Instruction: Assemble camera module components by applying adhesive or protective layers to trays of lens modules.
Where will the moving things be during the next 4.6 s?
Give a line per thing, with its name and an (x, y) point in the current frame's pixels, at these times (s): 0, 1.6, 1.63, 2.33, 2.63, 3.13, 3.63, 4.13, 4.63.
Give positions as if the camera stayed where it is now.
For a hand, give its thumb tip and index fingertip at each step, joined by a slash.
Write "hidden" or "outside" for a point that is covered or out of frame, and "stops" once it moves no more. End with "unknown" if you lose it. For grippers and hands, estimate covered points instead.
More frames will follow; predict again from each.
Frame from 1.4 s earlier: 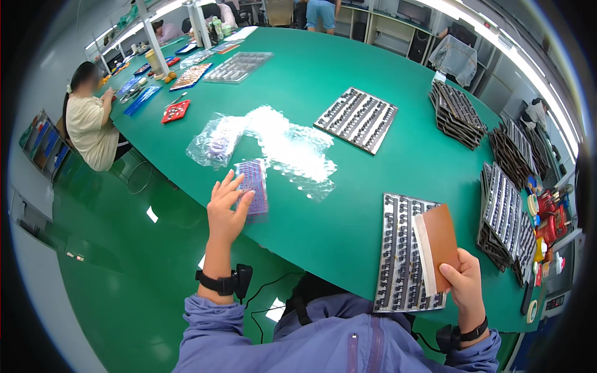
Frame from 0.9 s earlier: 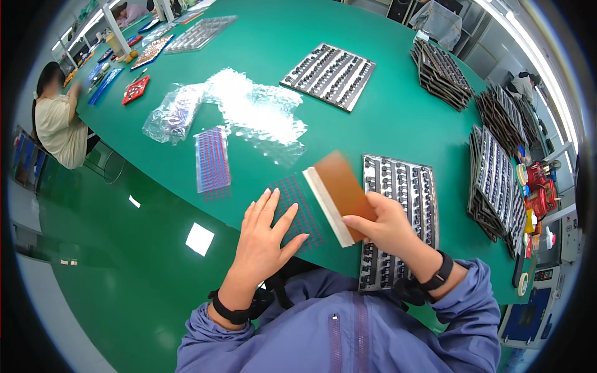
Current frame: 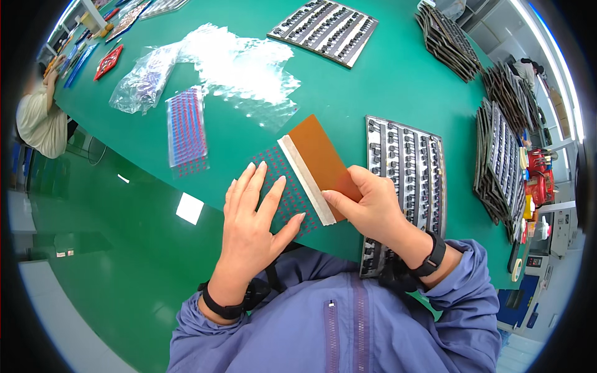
orange-brown card with taped edge: (319, 170) (311, 165) (310, 165) (310, 213) (324, 244) (358, 289) (414, 219) stops
clear film with red and blue tabs: (285, 189) (282, 180) (282, 181) (324, 245) (339, 263) (313, 238) (312, 199) stops
left hand: (293, 217)/(281, 179) (306, 239)/(313, 210) (308, 248)/(317, 219) (244, 201)/(249, 136) (275, 220)/(295, 214) (280, 231)/(286, 200) (365, 258)/(378, 254) (380, 279)/(393, 272) (374, 280)/(392, 271)
right hand: (327, 191)/(347, 192) (321, 187)/(342, 188) (320, 187)/(342, 187) (350, 240)/(358, 235) (367, 264)/(378, 259) (392, 282)/(401, 278) (414, 246)/(416, 240) (410, 249)/(423, 247) (412, 247)/(422, 244)

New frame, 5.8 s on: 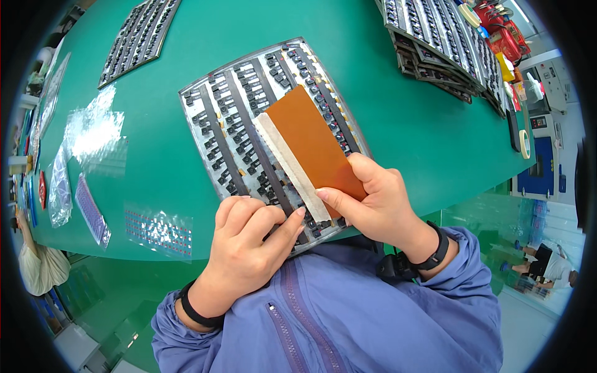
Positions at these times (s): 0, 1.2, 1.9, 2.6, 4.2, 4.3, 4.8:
orange-brown card with taped edge: (310, 156) (330, 175) (322, 157) (317, 157) (326, 135) (325, 134) (329, 141)
metal tray of lens modules: (275, 145) (285, 153) (298, 158) stops
left hand: (290, 231)/(302, 215) (298, 258)/(288, 206) (301, 225)/(308, 217) (305, 229)/(311, 217) (294, 196)/(301, 175) (294, 195)/(300, 173) (292, 191)/(295, 171)
right hand: (322, 193)/(344, 187) (344, 211)/(344, 194) (340, 188)/(347, 178) (335, 191)/(342, 177) (338, 168)/(356, 171) (338, 168)/(355, 171) (342, 170)/(343, 163)

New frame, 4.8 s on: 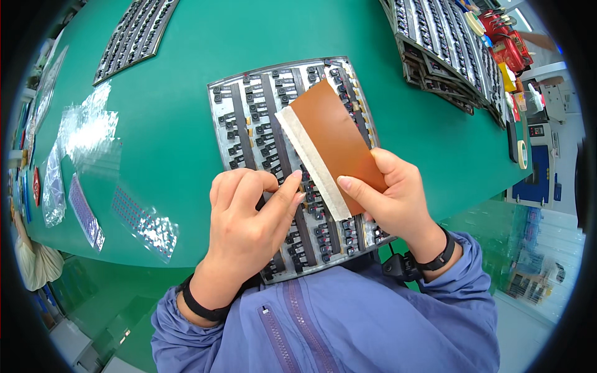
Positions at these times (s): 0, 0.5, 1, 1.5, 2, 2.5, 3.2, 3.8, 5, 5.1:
orange-brown card with taped edge: (330, 150) (331, 152) (340, 148) (337, 148) (338, 148) (332, 147) (391, 133) (371, 152) (353, 166) (353, 165)
metal tray of lens modules: (297, 168) (297, 168) (297, 168) (297, 168) (297, 168) (297, 168) (297, 168) (301, 166) (300, 181) (300, 181)
left hand: (290, 199)/(294, 180) (293, 197)/(300, 175) (297, 200)/(303, 180) (301, 202)/(308, 180) (299, 203)/(305, 180) (299, 202)/(307, 177) (266, 221)/(263, 177) (238, 126)/(224, 78) (317, 218)/(333, 192) (316, 216)/(331, 191)
right hand: (342, 181)/(343, 173) (345, 180)/(344, 170) (350, 176)/(346, 164) (346, 175)/(345, 163) (347, 174)/(348, 164) (343, 173)/(350, 172) (401, 159)/(390, 138) (382, 183)/(375, 161) (373, 194)/(387, 193) (374, 194)/(387, 191)

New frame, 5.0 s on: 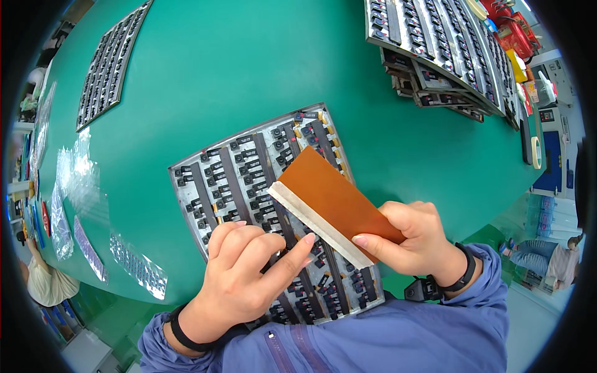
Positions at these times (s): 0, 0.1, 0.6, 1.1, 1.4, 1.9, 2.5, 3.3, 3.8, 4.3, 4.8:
orange-brown card with taped edge: (333, 207) (333, 207) (333, 200) (342, 189) (341, 188) (357, 163) (342, 169) (342, 167) (342, 159) stops
left hand: (295, 263)/(307, 241) (294, 262)/(306, 240) (290, 250)/(300, 229) (286, 239)/(299, 216) (284, 232)/(298, 207) (270, 266)/(281, 224) (282, 233)/(297, 193) (280, 222)/(288, 181) (278, 211)/(281, 171) (277, 197)/(281, 157) (275, 191)/(277, 151)
right hand: (355, 239)/(373, 236) (355, 240)/(372, 235) (357, 233)/(371, 228) (359, 224)/(368, 219) (360, 222)/(370, 220) (381, 193)/(366, 173) (366, 198)/(368, 189) (364, 194)/(368, 187) (362, 189)/(367, 184) (360, 184)/(368, 185) (361, 180)/(361, 181)

